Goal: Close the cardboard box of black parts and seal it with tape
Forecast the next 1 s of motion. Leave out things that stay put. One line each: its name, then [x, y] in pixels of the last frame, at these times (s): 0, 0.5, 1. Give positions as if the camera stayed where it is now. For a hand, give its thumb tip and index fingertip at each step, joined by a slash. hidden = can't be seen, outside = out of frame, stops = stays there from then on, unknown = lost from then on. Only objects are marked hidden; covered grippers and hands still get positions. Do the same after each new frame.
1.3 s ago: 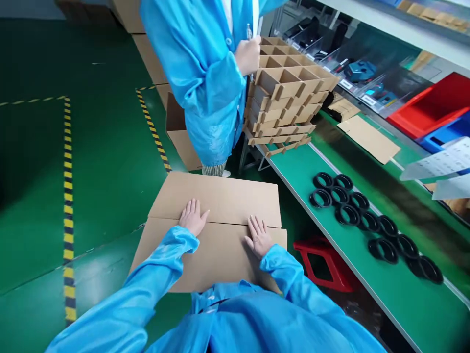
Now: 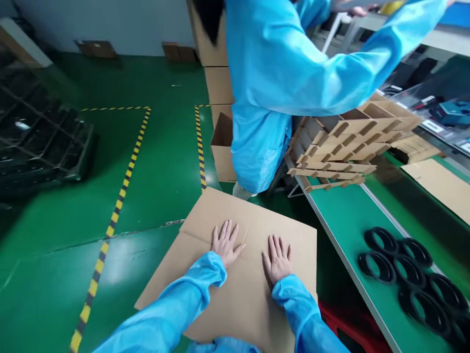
large cardboard box: [239, 270] [249, 258] [245, 260]
left hand: [242, 243]/[238, 224] [218, 245]/[215, 228] [217, 244]/[211, 227]

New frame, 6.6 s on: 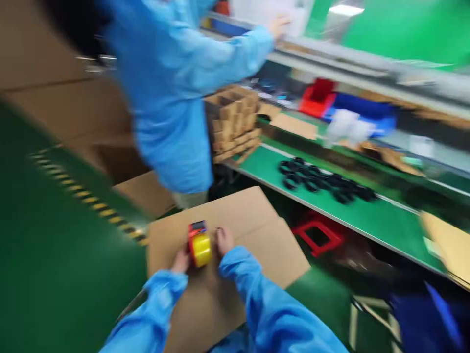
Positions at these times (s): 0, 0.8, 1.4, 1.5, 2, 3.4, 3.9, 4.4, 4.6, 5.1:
blue and red tape dispenser: [199, 244] [185, 251] [242, 230] [243, 229] [247, 228] [128, 274] [137, 274] [136, 273] [136, 273] [161, 273]

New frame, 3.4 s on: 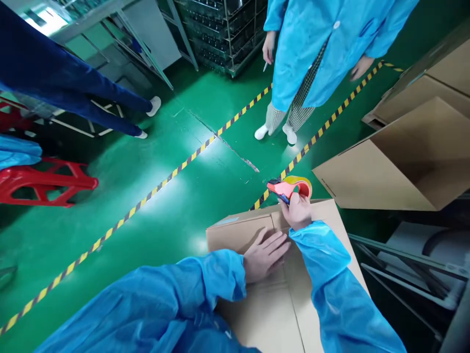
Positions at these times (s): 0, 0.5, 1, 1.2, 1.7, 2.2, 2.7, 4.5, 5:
blue and red tape dispenser: [289, 189] [286, 194] [287, 194] [288, 194] [290, 241] [285, 244] [284, 248] [282, 266] outside
left hand: [282, 263]/[287, 242] [276, 238]/[261, 222] [265, 233]/[273, 224] [281, 265]/[294, 256] [290, 283]/[294, 268] [288, 296]/[291, 297] [288, 219]/[281, 223] unknown
right hand: [279, 200]/[291, 191] [278, 203]/[287, 196] [281, 206]/[284, 206] [279, 203]/[284, 206] [287, 245]/[290, 243] [280, 251]/[285, 252] [278, 252]/[284, 256] [281, 261]/[286, 272] outside

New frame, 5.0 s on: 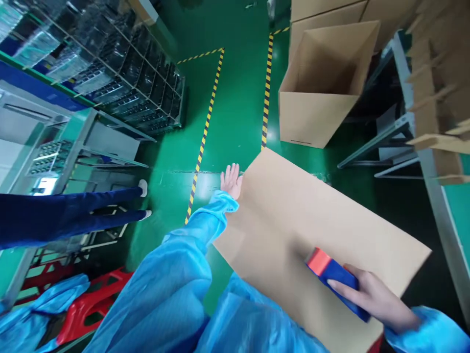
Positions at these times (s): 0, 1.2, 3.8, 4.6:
blue and red tape dispenser: [334, 278] [409, 332] outside outside
left hand: [240, 178]/[236, 166] [320, 234]/[313, 214] unknown
right hand: [327, 277]/[330, 279] [407, 340]/[409, 334] outside outside

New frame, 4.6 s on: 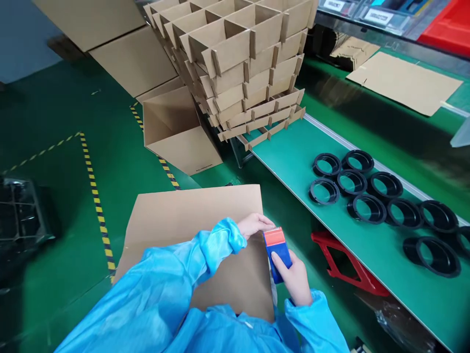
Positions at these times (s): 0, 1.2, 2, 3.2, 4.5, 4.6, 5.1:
blue and red tape dispenser: [278, 253] [271, 301] outside [107, 292] [81, 333] outside outside
left hand: [278, 223]/[275, 225] [257, 182]/[254, 188] [234, 257]/[237, 242] [118, 256]/[127, 255] [153, 203]/[150, 205] unknown
right hand: [273, 253]/[275, 258] [266, 299]/[269, 305] outside [85, 304]/[112, 300] [68, 328]/[89, 331] outside outside

